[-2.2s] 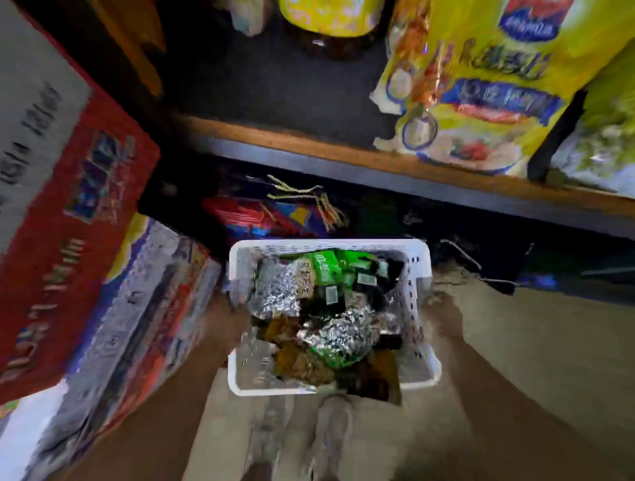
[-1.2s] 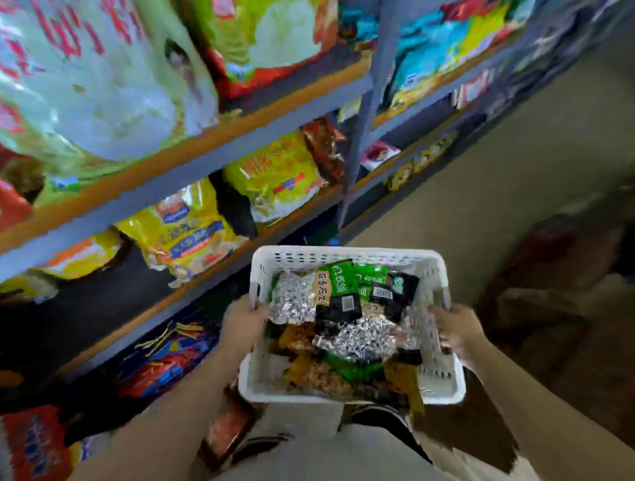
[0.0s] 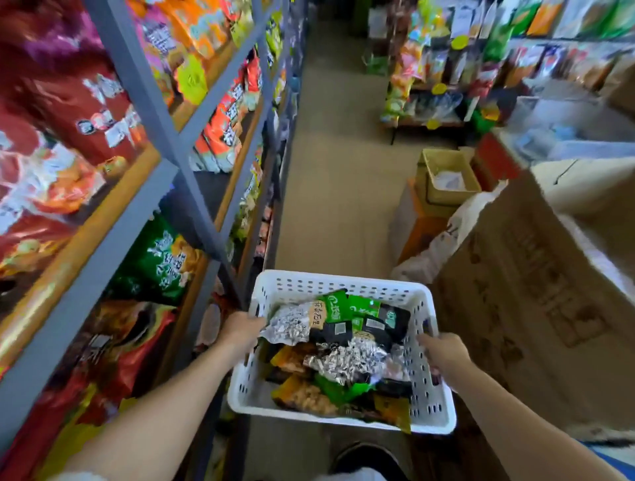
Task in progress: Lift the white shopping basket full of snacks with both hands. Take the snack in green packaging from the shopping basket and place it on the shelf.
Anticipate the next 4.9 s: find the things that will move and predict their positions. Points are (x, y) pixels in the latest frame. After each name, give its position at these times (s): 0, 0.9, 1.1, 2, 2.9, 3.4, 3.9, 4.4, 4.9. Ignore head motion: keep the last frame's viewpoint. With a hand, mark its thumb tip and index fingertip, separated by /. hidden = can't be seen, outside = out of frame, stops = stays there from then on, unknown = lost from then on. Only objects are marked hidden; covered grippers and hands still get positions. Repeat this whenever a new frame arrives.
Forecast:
white shopping basket: (342, 352) (363, 131) (374, 104) (447, 73) (502, 136) (499, 157) stops
green and black peanut packet: (308, 320) (308, 320) (308, 320) (308, 320) (308, 320) (308, 320) (498, 152) (501, 143) (515, 60)
green and black peanut packet: (357, 350) (357, 350) (357, 350) (357, 350) (357, 350) (357, 350) (501, 160) (511, 148) (539, 65)
left hand: (260, 322)/(253, 332) (326, 120)/(321, 127) (345, 90)/(340, 95) (432, 60)/(429, 65) (487, 125)/(487, 123) (487, 146)/(485, 147) (488, 155)/(499, 154) (499, 143)/(503, 145) (511, 63)/(507, 64)
right hand: (419, 343)/(428, 354) (402, 128)/(403, 125) (410, 107)/(410, 106) (472, 81)/(470, 78) (524, 144)/(522, 146) (520, 163)/(519, 166) (503, 156)/(509, 169) (511, 148)/(516, 152) (535, 66)/(541, 68)

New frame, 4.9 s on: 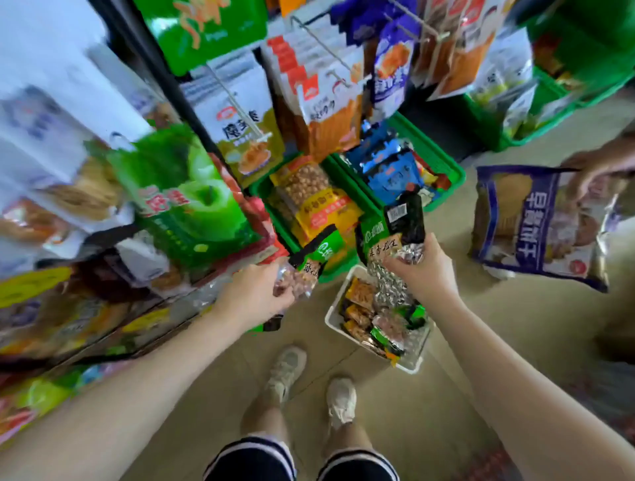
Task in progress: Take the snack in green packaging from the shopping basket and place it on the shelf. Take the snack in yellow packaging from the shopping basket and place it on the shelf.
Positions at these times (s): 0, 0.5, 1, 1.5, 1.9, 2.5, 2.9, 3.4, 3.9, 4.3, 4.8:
green and black peanut packet: (301, 273) hidden hidden hidden hidden outside outside stops
green and black peanut packet: (394, 253) outside outside outside outside outside outside outside stops

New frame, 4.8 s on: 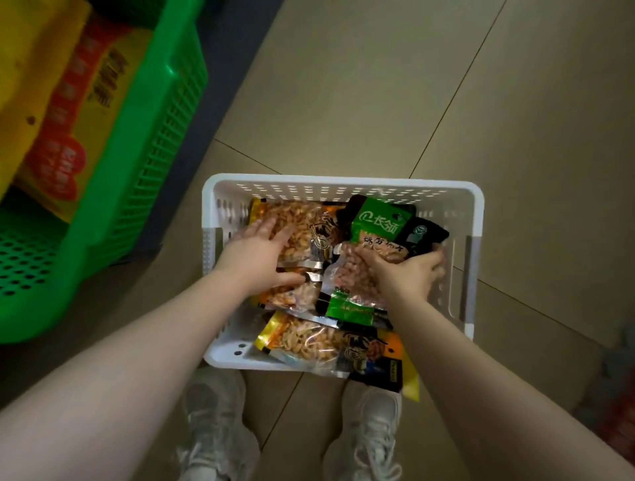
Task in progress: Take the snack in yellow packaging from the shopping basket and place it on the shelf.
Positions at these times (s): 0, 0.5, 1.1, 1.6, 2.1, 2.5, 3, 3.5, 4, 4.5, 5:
green and black peanut packet: (375, 266) (386, 274) (411, 287) hidden hidden hidden hidden hidden hidden hidden hidden
left hand: (307, 274)/(294, 215) (302, 275)/(301, 211) (279, 230)/(291, 218) unknown
right hand: (365, 247)/(434, 247) (388, 269)/(395, 275) (419, 269)/(430, 248) unknown

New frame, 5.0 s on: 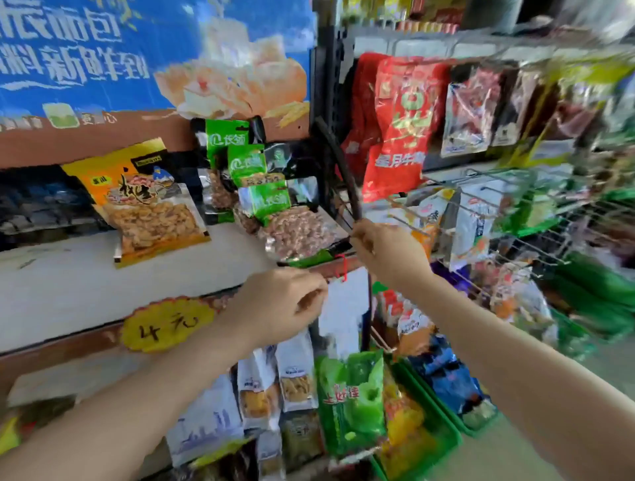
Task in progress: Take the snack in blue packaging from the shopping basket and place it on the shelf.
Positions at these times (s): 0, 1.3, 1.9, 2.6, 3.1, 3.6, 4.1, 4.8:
green and black peanut packet: hidden outside outside outside outside (453, 334) (268, 205) (273, 205)
yellow peanut packet: hidden outside outside outside outside (368, 329) (131, 196) (157, 222)
left hand: (324, 289)/(323, 297) outside outside outside outside/(461, 470) (375, 363)/(341, 352) (119, 221)/(96, 221) (207, 261)/(210, 266)
right hand: (353, 236)/(354, 232) outside outside outside outside (478, 286)/(473, 292) (289, 149)/(296, 168) (298, 189)/(309, 183)

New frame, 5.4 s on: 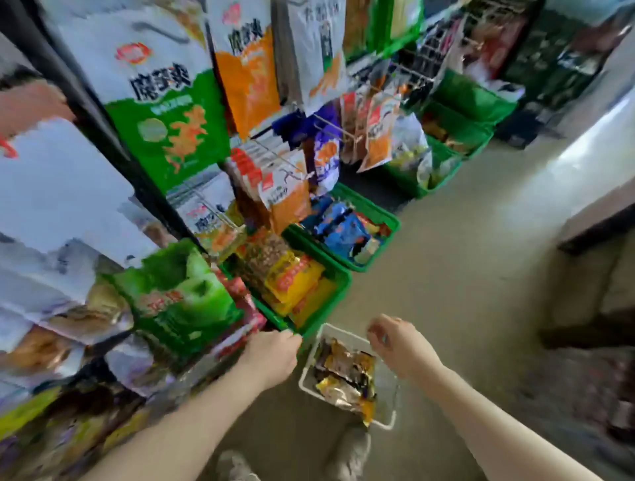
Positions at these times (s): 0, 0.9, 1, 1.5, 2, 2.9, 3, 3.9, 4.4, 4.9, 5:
yellow peanut packet: (349, 362) (356, 362) (355, 363) (348, 370) (343, 367) (178, 224) outside hidden hidden hidden hidden
yellow peanut packet: (345, 395) (346, 397) (348, 395) (373, 389) (369, 383) (294, 168) (197, 123) outside outside stops
left hand: (289, 370)/(286, 362) (343, 363)/(349, 350) (344, 364)/(350, 348) (345, 377)/(338, 351) (336, 376)/(328, 363) (190, 254)/(136, 239) (3, 241)/outside outside outside (329, 363)/(328, 362) (339, 366)/(339, 366)
right hand: (368, 331)/(370, 332) (349, 410)/(348, 398) (355, 406)/(352, 400) (385, 388)/(388, 382) (370, 386)/(372, 381) (314, 125)/(315, 134) (220, 64)/(233, 76) outside outside (410, 337)/(402, 333) (413, 355)/(408, 347)

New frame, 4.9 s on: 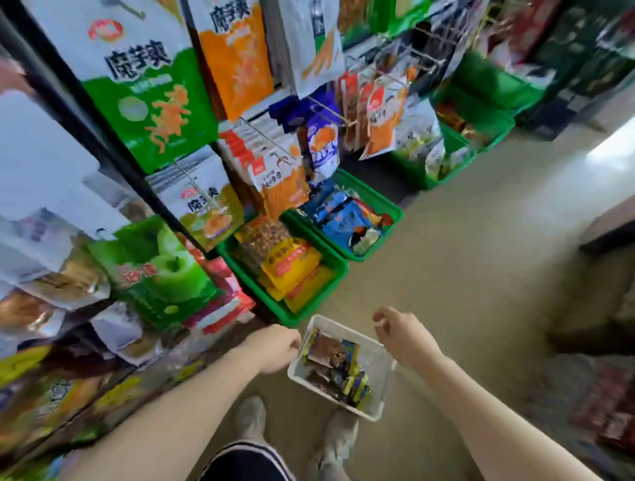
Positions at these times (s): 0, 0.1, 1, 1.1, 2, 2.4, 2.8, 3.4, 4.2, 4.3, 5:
blue peanut packet: (330, 352) (330, 352) (334, 351) (334, 351) (332, 363) (341, 358) (336, 295) outside outside hidden hidden
pair of blue peanut packets: (339, 377) (339, 377) (342, 378) (341, 378) (357, 367) (371, 359) (395, 310) (46, 140) outside outside outside
left hand: (297, 344)/(298, 343) (312, 349)/(314, 349) (327, 368)/(332, 342) (326, 364)/(332, 343) (330, 366)/(320, 344) (334, 359)/(328, 349) (325, 301)/(314, 291) outside outside unknown
right hand: (379, 324)/(373, 321) (386, 344)/(384, 336) (333, 399)/(343, 386) (340, 397)/(343, 386) (353, 373)/(354, 371) (374, 362)/(372, 357) (414, 289)/(408, 296) outside unknown

